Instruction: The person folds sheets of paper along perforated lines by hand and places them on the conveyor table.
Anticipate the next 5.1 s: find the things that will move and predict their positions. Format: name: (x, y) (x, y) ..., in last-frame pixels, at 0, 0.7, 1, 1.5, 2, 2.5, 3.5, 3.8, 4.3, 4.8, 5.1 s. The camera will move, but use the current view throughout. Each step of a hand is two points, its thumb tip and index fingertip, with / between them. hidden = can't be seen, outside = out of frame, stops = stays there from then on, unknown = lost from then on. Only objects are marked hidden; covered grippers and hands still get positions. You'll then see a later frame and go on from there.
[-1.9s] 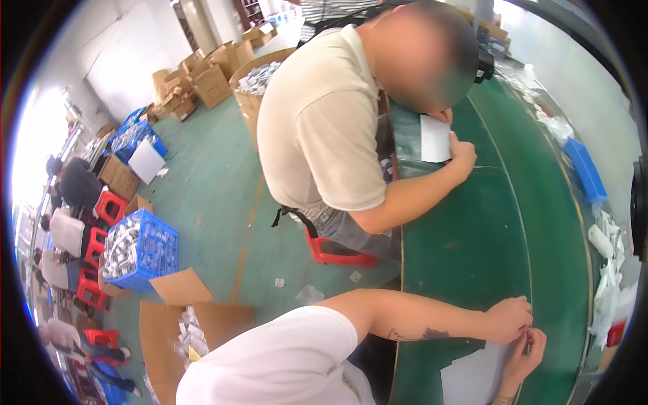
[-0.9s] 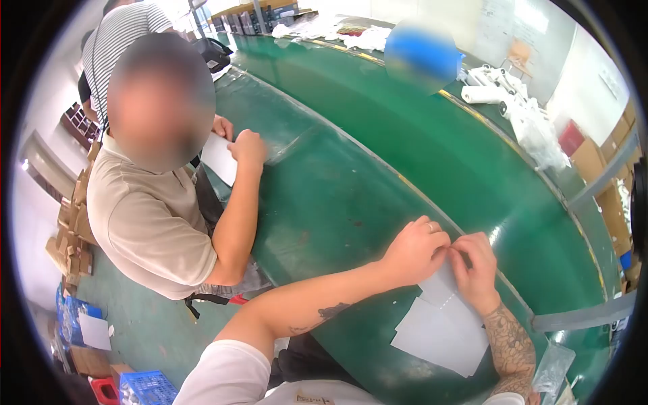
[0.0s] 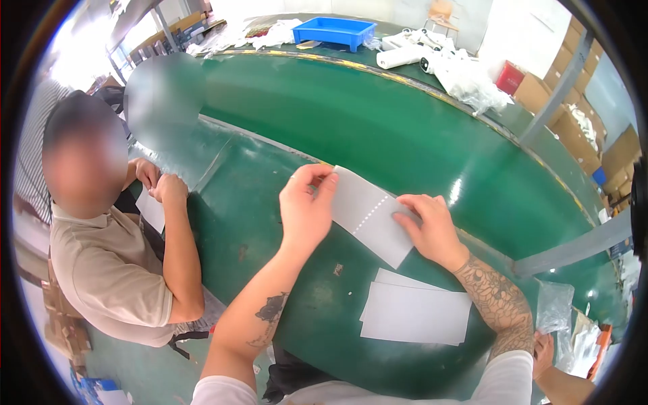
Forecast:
gray perforated paper sheet: (371, 215) (420, 151) (429, 155) (433, 183) (423, 186) (404, 217) (415, 247) (415, 250) (413, 253) (407, 251) (412, 261)
left hand: (335, 178)/(331, 175) (319, 164)/(317, 159) (337, 180)/(337, 176) (344, 185)/(344, 185) (373, 214)/(346, 175) (362, 207)/(364, 194) (378, 217)/(378, 211) (381, 223)/(382, 216) (378, 222)/(377, 216) (379, 225)/(377, 219) (384, 231)/(383, 224)
right hand: (398, 217)/(402, 201) (450, 171)/(448, 166) (458, 163)/(457, 154) (461, 176)/(462, 172) (466, 171)/(460, 164) (445, 205)/(442, 191) (431, 229)/(432, 221) (416, 234)/(417, 226) (405, 231)/(407, 224) (402, 229)/(399, 215) (400, 227)/(401, 215)

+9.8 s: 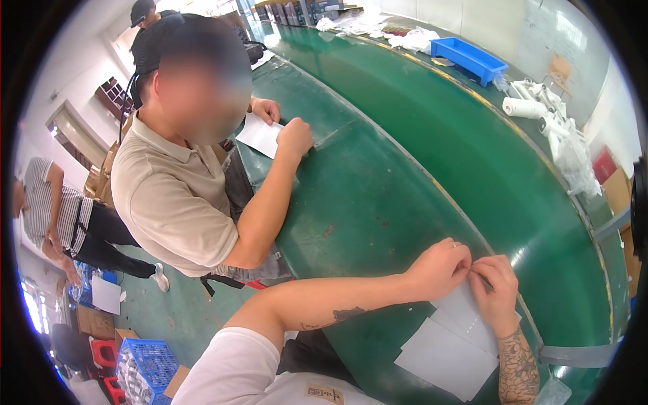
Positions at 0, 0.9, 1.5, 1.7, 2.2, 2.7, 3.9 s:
left hand: (463, 269)/(462, 265) (423, 150)/(412, 126) (334, 76)/(321, 75) (405, 124)/(404, 114) (474, 267)/(470, 265) stops

